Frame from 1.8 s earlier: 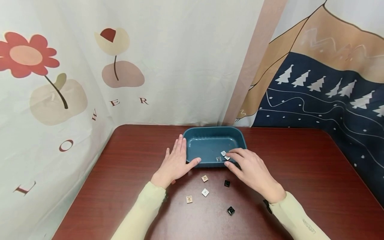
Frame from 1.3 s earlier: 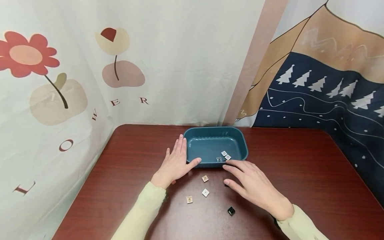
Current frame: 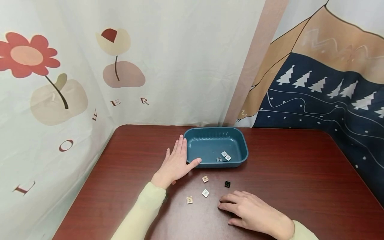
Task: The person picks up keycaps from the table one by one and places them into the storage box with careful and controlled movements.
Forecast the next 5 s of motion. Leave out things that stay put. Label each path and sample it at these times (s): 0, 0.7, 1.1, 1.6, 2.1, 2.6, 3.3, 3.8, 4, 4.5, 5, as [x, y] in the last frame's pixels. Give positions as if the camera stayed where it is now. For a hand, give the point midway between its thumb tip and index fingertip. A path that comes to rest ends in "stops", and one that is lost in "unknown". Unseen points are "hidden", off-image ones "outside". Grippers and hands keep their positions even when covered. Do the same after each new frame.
right hand: [218, 217] [222, 217] [223, 217] [222, 213] [224, 195] [227, 174] [227, 152] [225, 146] [224, 145] stops

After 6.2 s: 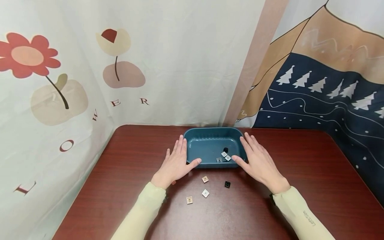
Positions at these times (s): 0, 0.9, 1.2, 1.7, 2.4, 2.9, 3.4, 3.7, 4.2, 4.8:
left hand: [187, 149] [186, 148] [182, 146] [172, 153] [174, 178] [173, 187] [169, 187] [168, 186] [168, 182] [178, 169]

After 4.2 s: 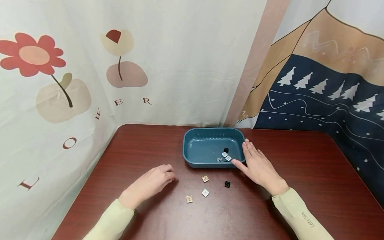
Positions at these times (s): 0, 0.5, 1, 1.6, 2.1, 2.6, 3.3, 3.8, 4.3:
left hand: [169, 181] [179, 168] [192, 158] [199, 151] [200, 150] [201, 150] [200, 146] [199, 141] [194, 151]

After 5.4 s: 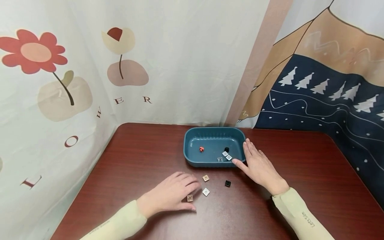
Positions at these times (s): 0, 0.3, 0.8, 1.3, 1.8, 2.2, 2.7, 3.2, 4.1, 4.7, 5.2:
left hand: [193, 199] [189, 205] [185, 203] [184, 198] [189, 187] [198, 177] [201, 165] [206, 154] [204, 150] stops

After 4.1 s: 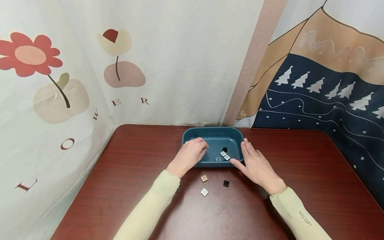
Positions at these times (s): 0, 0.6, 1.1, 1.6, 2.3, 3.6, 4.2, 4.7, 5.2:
left hand: [202, 150] [202, 152] [202, 151] [207, 151] [209, 164] [202, 201] [197, 200] [194, 191] [197, 182]

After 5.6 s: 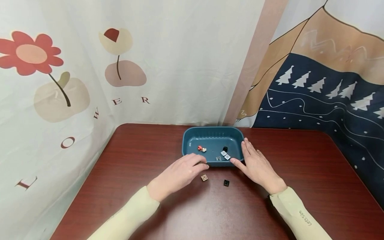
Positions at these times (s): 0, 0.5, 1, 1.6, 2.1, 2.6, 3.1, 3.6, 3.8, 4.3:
left hand: [199, 169] [199, 153] [199, 151] [198, 153] [198, 152] [201, 149] [205, 155] [207, 168] [208, 173] [210, 184]

